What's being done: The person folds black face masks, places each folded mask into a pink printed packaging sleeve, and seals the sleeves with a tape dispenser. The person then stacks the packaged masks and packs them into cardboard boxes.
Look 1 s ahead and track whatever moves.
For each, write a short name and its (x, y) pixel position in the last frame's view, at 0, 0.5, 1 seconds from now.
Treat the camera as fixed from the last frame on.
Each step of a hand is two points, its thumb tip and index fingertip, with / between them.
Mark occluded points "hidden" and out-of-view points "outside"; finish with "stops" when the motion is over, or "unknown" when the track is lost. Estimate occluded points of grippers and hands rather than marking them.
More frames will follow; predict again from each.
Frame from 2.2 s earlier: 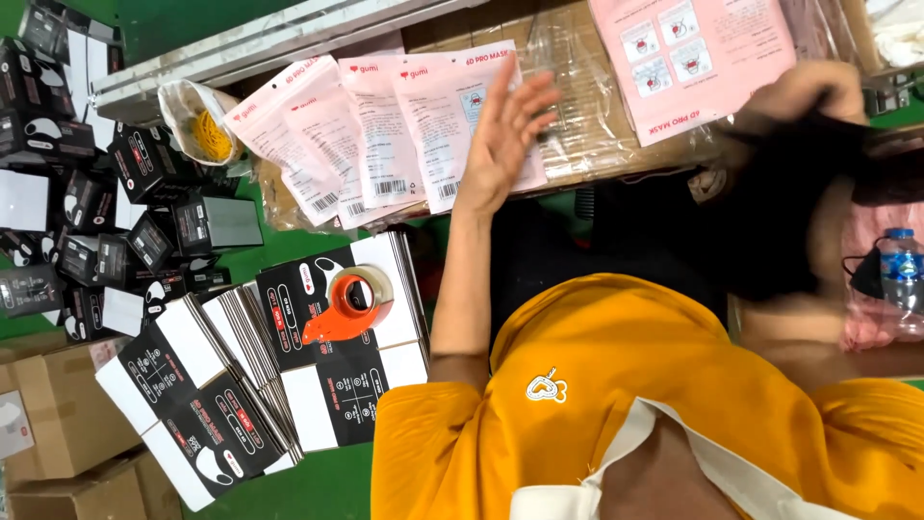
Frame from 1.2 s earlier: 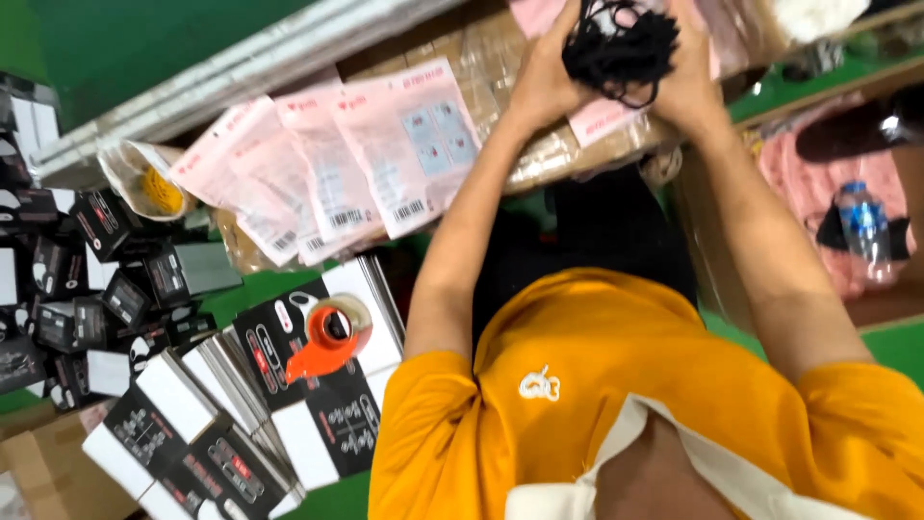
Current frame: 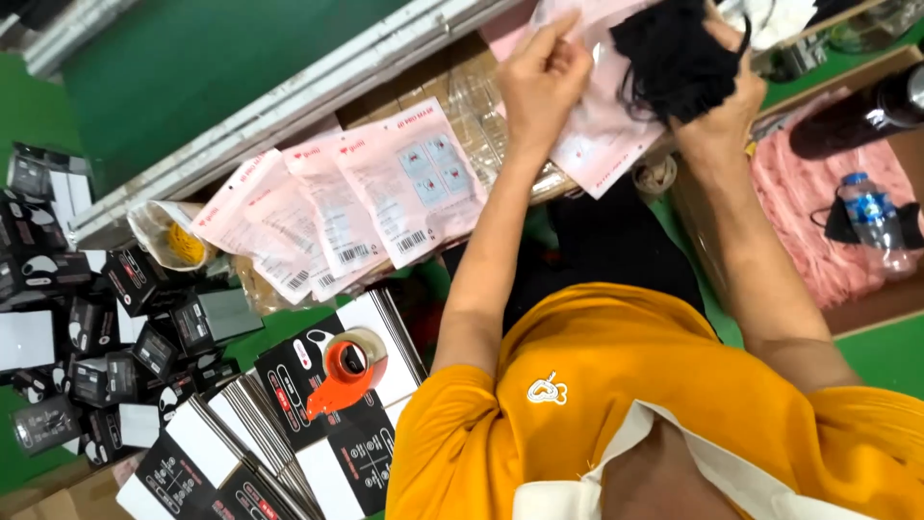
bundle of black face masks: (676, 61) (679, 102) hidden
pink mask sleeve: (606, 101) (632, 122) (564, 126)
left hand: (595, 56)/(587, 23) (634, 112)/(612, 39) (599, 102)/(596, 80)
right hand: (659, 69)/(701, 27) (678, 126)/(678, 90) (637, 104)/(627, 81)

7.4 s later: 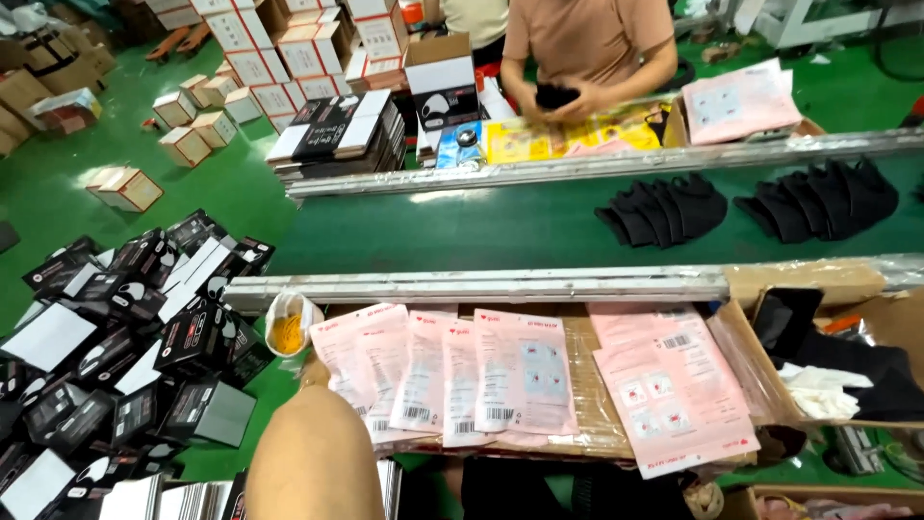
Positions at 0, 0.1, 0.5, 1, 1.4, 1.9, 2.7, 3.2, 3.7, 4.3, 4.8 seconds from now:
bundle of black face masks: (661, 211) (661, 211) (661, 211) (661, 211) (658, 217) (626, 219) (598, 243) (601, 264) (704, 365) (666, 403) (737, 417)

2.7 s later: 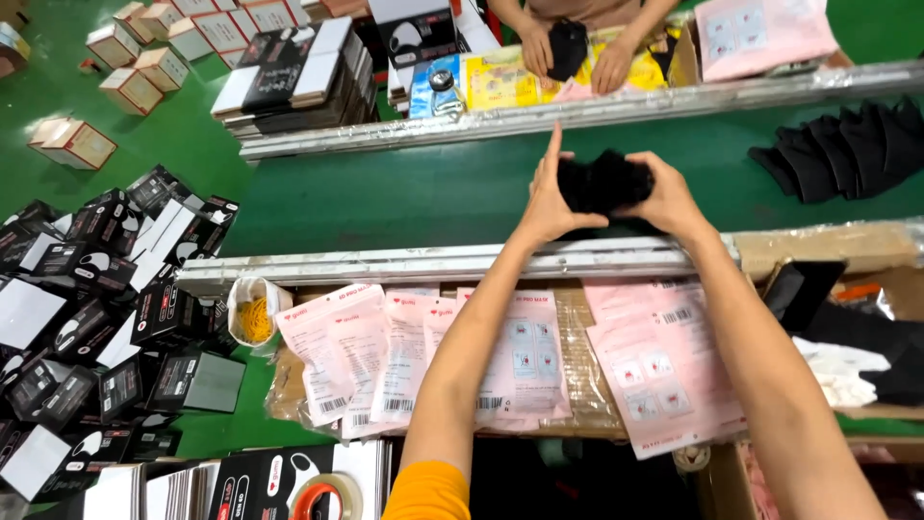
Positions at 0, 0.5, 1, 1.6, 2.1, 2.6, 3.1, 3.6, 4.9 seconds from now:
bundle of black face masks: (603, 185) (607, 211) (721, 325) (674, 359) (750, 369) (781, 453) (764, 401) (721, 371) hidden
pink mask sleeve: (667, 378) (667, 378) (667, 378) (667, 378) (667, 378) (675, 372) (658, 371) (635, 361) (621, 413)
left hand: (605, 223)/(555, 130) (603, 220)/(569, 150) (585, 309)/(579, 275) (669, 371)/(662, 327) (706, 387)/(706, 362) (695, 421)/(693, 407) (693, 373)/(695, 364) (711, 392)/(715, 344) (613, 362)/(618, 366)
right hand: (610, 216)/(617, 171) (622, 231)/(635, 198) (742, 316)/(750, 293) (668, 373)/(705, 318) (747, 388)/(773, 377) (748, 466)/(787, 431) (726, 399)/(763, 375) (738, 382)/(732, 358) (654, 420)/(709, 367)

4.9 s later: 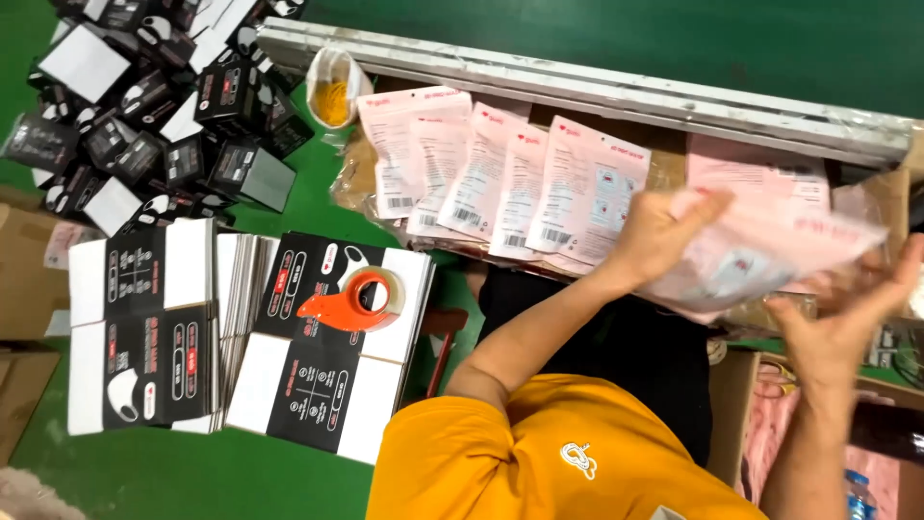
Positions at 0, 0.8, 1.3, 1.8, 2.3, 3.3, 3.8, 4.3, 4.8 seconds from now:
pink mask sleeve: (758, 253) (571, 240) (491, 325) stops
orange tape dispenser: (355, 300) (355, 300) (336, 324) (344, 285) (441, 185) (410, 232) stops
black and white cardboard box: (329, 347) (329, 347) (329, 347) (308, 376) (201, 373) (285, 370) (254, 372) (260, 392) (252, 400)
left hand: (732, 214)/(730, 223) (466, 322)/(440, 303) (392, 404)/(341, 386) (404, 415)/(365, 390) (225, 440)/(224, 430) (283, 400)/(301, 372) (198, 440)/(195, 433) (309, 436)/(277, 390) (294, 400)/(192, 412)
right hand: (746, 286)/(855, 242) (615, 227)/(625, 213) (356, 371)/(337, 333) (367, 313)/(356, 278) (457, 232)/(454, 192) (251, 262)/(268, 224) (330, 275)/(300, 252) (322, 374)/(302, 340) (243, 312)/(246, 298)

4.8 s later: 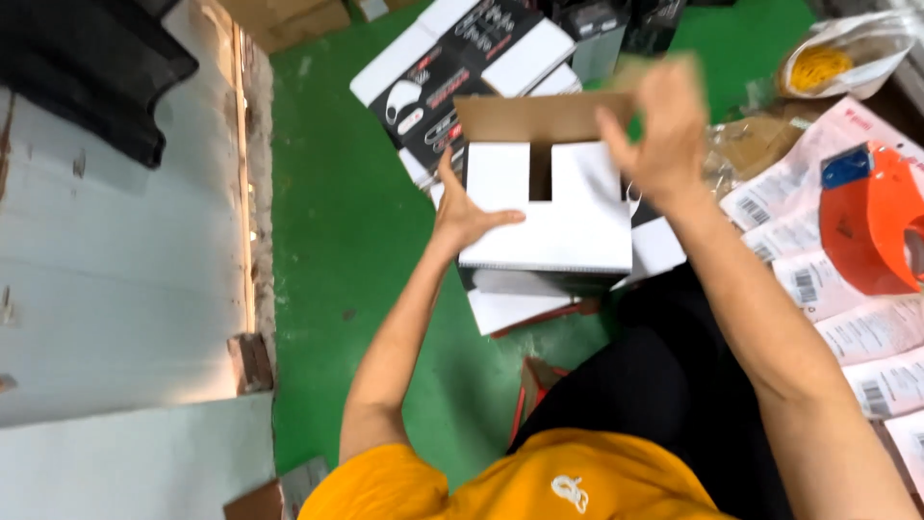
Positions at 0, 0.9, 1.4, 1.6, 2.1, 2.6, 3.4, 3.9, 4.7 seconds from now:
orange tape dispenser: (873, 217) (901, 166) (823, 165) (620, 180) (556, 189) (546, 183) (561, 185) (803, 261) (625, 159)
black and white cardboard box: (546, 202) (556, 170) (558, 211) (572, 231) (586, 240) (578, 233) (575, 233) (567, 215) (526, 149)
left hand: (522, 214)/(444, 143) (505, 157)/(469, 111) (516, 186)/(479, 146) (531, 193)/(495, 150) (468, 177)/(500, 178) (491, 208)/(496, 198) (490, 219)/(481, 198) (486, 213)/(470, 176) (501, 248)/(489, 162)
right hand: (600, 113)/(616, 101) (852, 231)/(918, 216) (879, 224)/(882, 231) (679, 181)/(667, 174) (568, 170)/(576, 169) (553, 168)/(557, 162) (574, 178)/(579, 171) (733, 233)/(761, 223) (605, 202)/(621, 173)

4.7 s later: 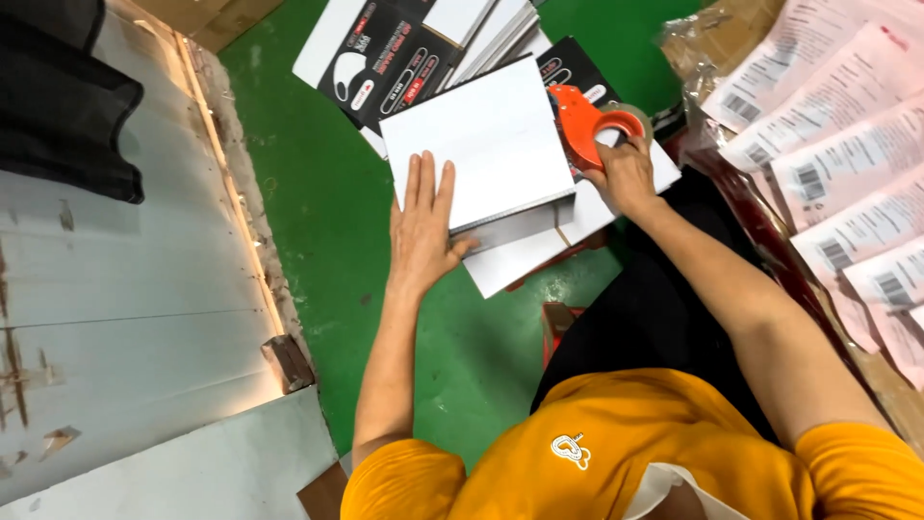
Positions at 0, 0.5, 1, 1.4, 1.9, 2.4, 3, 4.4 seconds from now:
pink mask sleeve: (888, 274) (888, 274) (888, 274) (888, 274) (888, 274) (888, 274) outside hidden
pink mask sleeve: (894, 381) (894, 381) (894, 381) (894, 381) (894, 381) outside outside (490, 190)
black and white cardboard box: (476, 152) (449, 154) (459, 174) (452, 173) (460, 171) (549, 185) stops
pink mask sleeve: (845, 166) (845, 166) (845, 166) (845, 166) (845, 166) (845, 166) (845, 166) (889, 186)
left hand: (476, 249)/(446, 164) (458, 236)/(418, 163) (535, 272)/(519, 267) (498, 223)/(496, 206) (521, 277)/(490, 232) outside outside (503, 114)/(492, 107)
right hand: (582, 175)/(593, 142) (569, 189)/(568, 174) (526, 197)/(524, 185) (480, 147)/(519, 53) (537, 115)/(565, 84) outside outside (766, 255)/outside

